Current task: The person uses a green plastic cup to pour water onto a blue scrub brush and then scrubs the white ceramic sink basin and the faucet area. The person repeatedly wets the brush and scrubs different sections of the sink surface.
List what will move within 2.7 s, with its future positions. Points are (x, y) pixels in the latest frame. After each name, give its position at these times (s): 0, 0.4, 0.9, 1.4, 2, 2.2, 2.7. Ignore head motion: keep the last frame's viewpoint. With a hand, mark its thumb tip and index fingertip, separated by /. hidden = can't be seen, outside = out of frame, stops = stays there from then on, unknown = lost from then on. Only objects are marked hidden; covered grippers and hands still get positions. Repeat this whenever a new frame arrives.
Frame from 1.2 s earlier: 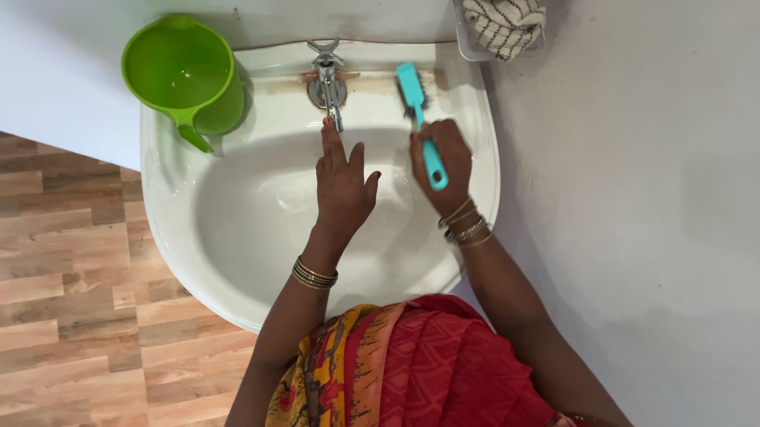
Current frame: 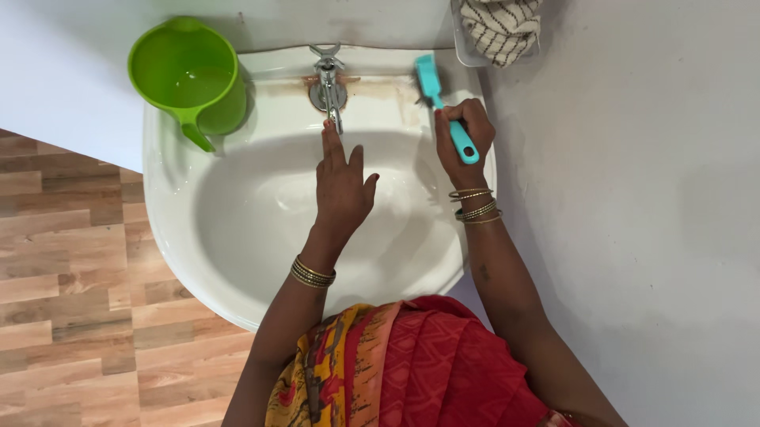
blue scrub brush: (443, 109) (432, 110) (396, 107) (405, 99) (434, 105) (387, 113) (406, 113)
right hand: (440, 111)/(452, 121) (434, 119)/(439, 118) (400, 115)/(407, 114) (408, 102)/(415, 101) (431, 103)/(438, 110) (391, 117)/(400, 120) (403, 121)/(413, 122)

